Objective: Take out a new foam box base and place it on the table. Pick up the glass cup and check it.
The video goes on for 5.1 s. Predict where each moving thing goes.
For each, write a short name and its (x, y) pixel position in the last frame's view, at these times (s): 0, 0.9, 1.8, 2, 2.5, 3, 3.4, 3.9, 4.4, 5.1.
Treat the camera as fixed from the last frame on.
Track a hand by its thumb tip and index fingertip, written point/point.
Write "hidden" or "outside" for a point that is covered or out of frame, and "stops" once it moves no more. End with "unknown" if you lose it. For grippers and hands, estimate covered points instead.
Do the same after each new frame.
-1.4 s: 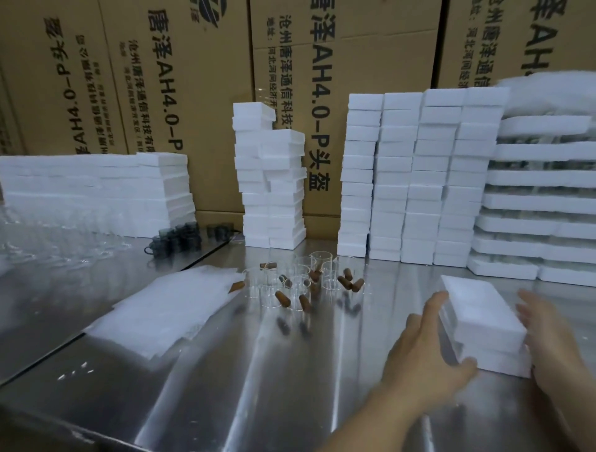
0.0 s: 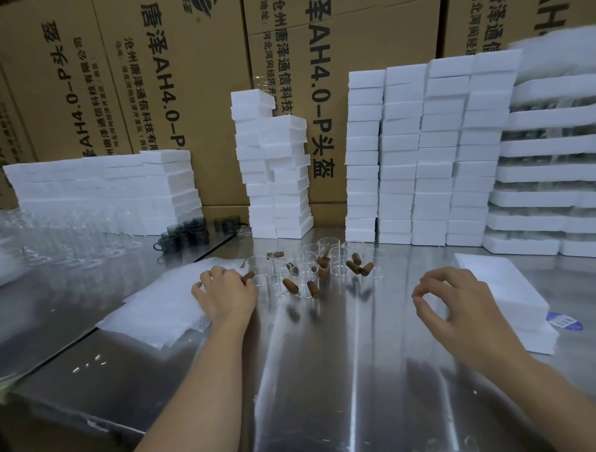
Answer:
glass cup with wooden handle: (256, 271) (419, 228) (423, 233) (417, 231) (436, 232) (425, 245) (432, 238) (425, 267) (414, 261) (423, 269)
left hand: (245, 277)/(236, 282) (392, 251)/(390, 238) (418, 267)/(416, 256) (418, 269)/(417, 261) (415, 268)/(427, 267) (416, 274)/(440, 286) (421, 273)/(439, 283) (426, 287)/(405, 243) (425, 274)/(410, 253) (418, 285)/(402, 249)
right hand: (420, 305)/(416, 304) (421, 265)/(402, 261) (420, 264)/(411, 250) (417, 265)/(416, 245) (429, 257)/(407, 259) (418, 265)/(415, 267) (424, 260)/(414, 265) (447, 269)/(439, 248) (429, 276)/(428, 248) (420, 293)/(431, 241)

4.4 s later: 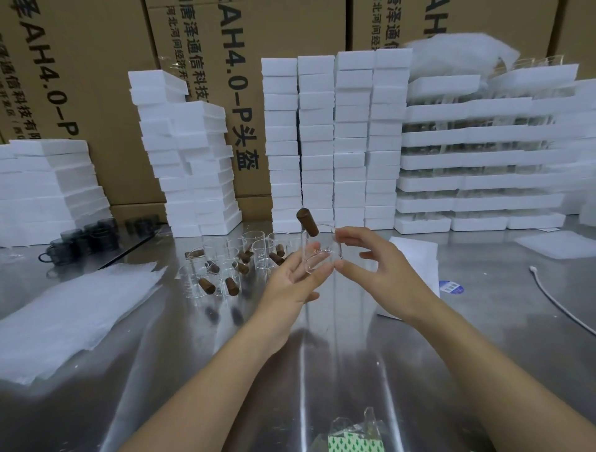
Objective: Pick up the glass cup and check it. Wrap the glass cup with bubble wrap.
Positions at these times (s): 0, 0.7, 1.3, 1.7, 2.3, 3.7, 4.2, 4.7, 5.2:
glass cup with wooden handle: (319, 247) (327, 254) (322, 236) (320, 254) (322, 258) (352, 222) (328, 251) (315, 274) (318, 245)
bubble wrap bag: (71, 317) (71, 317) (71, 317) (71, 317) (91, 282) (300, 344) (292, 313) (274, 298) (286, 238)
left hand: (331, 258)/(320, 239) (328, 270)/(312, 236) (325, 252)/(325, 235) (167, 233)/(168, 220) (98, 234)/(112, 224) (323, 312)/(303, 314) (293, 254)/(294, 264) (314, 261)/(315, 262) (282, 233)/(263, 206)
right hand: (335, 260)/(334, 233) (328, 278)/(336, 226) (340, 255)/(325, 264) (337, 264)/(328, 274) (338, 268)/(330, 279) (357, 241)/(348, 246) (342, 261)/(341, 270) (328, 281)/(330, 289) (327, 268)/(322, 269)

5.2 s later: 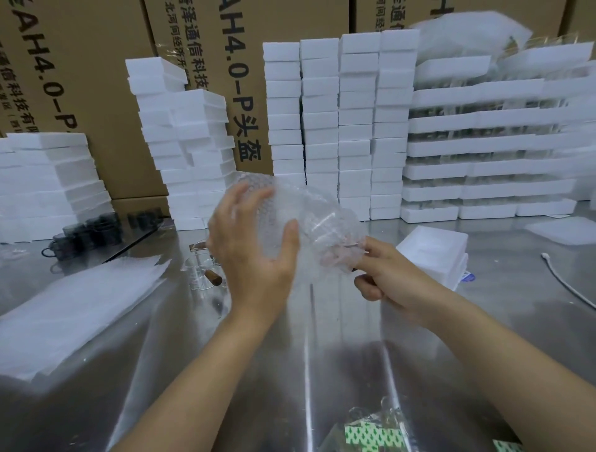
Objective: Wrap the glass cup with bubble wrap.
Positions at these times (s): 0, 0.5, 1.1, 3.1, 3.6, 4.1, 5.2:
glass cup with wooden handle: (328, 233) (324, 258) (331, 254) (324, 262) (288, 237) (312, 263) (311, 272)
bubble wrap bag: (296, 226) (318, 263) (333, 260) (349, 277) (314, 237) (331, 270) (339, 271)
left hand: (292, 220)/(272, 192) (311, 243)/(284, 208) (305, 239)/(290, 209) (325, 252)/(312, 246) (275, 221)/(280, 221) (309, 242)/(307, 245) (316, 241)/(320, 247)
right hand: (337, 257)/(332, 258) (336, 281)/(331, 273) (339, 280)/(341, 274) (363, 292)/(351, 280) (351, 231)/(364, 206) (338, 249)/(341, 233) (336, 275)/(343, 248)

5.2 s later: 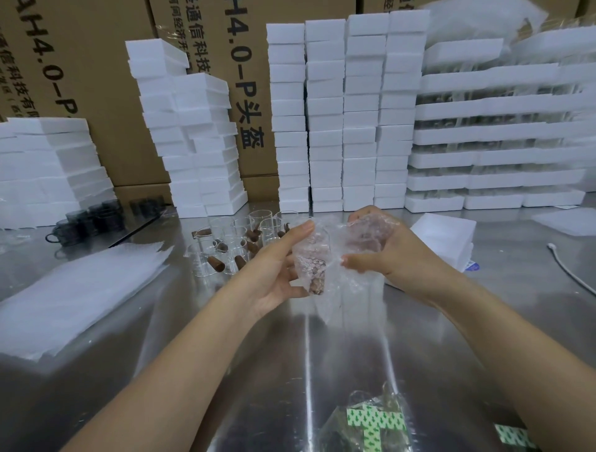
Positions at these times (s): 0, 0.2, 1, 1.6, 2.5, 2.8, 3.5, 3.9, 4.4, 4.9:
white foam box base: (445, 236) (445, 236) (445, 236) (445, 236) (323, 263) (317, 280) stops
glass cup with wooden handle: (315, 258) (319, 261) (324, 260) (291, 217) (270, 201) (312, 247) (308, 261) stops
bubble wrap bag: (343, 256) (343, 254) (328, 258) (296, 218) (273, 196) (316, 244) (312, 258) (316, 258) stops
left hand: (319, 227)/(324, 234) (324, 233)/(328, 237) (333, 236)/(333, 240) (288, 214)/(293, 217) (298, 216)/(266, 192) (325, 266)/(310, 226) (323, 258)/(310, 228) (312, 256)/(311, 242) (308, 251)/(309, 236) (318, 260)/(311, 255)
right hand: (340, 262)/(347, 235) (346, 245)/(363, 224) (345, 239)/(347, 243) (394, 228)/(399, 214) (372, 275)/(355, 266) (365, 287)/(353, 281) (364, 287)/(355, 284) (358, 280)/(355, 281) (356, 281)/(353, 281) (356, 280)/(350, 280)

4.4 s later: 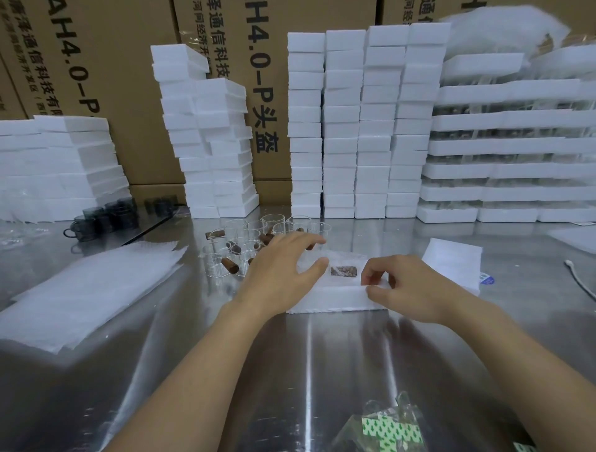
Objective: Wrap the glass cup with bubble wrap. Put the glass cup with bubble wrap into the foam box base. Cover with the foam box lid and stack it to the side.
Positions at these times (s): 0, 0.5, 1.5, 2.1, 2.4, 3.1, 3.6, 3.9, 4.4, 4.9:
white foam box base: (339, 289) (339, 289) (344, 298) (344, 298) (344, 298) (344, 298) (344, 298) (344, 298) (348, 291) (361, 262)
white foam box lid: (454, 262) (454, 262) (426, 224) (367, 221) (351, 245) (349, 264) (349, 267) (349, 264) (347, 262) (367, 252)
left hand: (324, 256)/(324, 242) (333, 266)/(325, 261) (327, 258)/(322, 247) (330, 248)/(304, 196) (322, 245)/(305, 208) (316, 288)/(312, 245) (324, 296)/(311, 243) (328, 293)/(310, 245) (330, 301)/(322, 246) (329, 292)/(341, 226)
right hand: (370, 289)/(367, 289) (370, 288)/(364, 288) (412, 245)/(407, 233) (419, 201)/(401, 209) (395, 229)/(381, 246) (383, 240)/(373, 256) (381, 245)/(375, 255) (386, 244)/(377, 253) (380, 248)/(376, 235) (379, 249)/(371, 222)

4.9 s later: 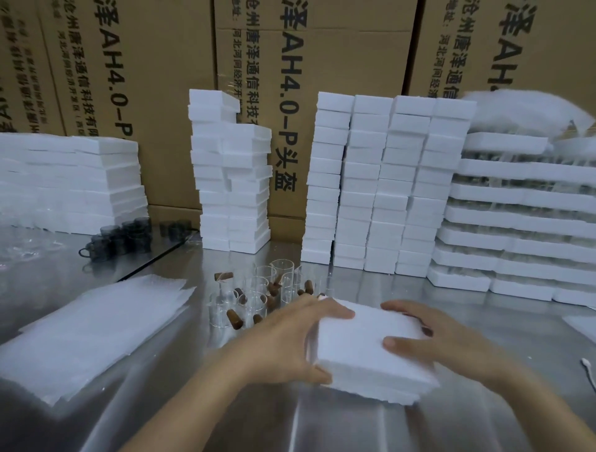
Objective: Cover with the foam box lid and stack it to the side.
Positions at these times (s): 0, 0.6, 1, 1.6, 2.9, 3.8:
white foam box base: (369, 377) (331, 239) (302, 219) (284, 236) (288, 246) (288, 246)
white foam box lid: (374, 345) (354, 235) (301, 197) (286, 222) (290, 230) (290, 230)
left hand: (331, 377)/(351, 309) (312, 228)/(300, 166) (299, 196)/(284, 193) (290, 219)/(281, 227) unknown
right hand: (387, 342)/(381, 304) (365, 252)/(348, 245) (350, 215)/(346, 209) (372, 280)/(371, 279) unknown

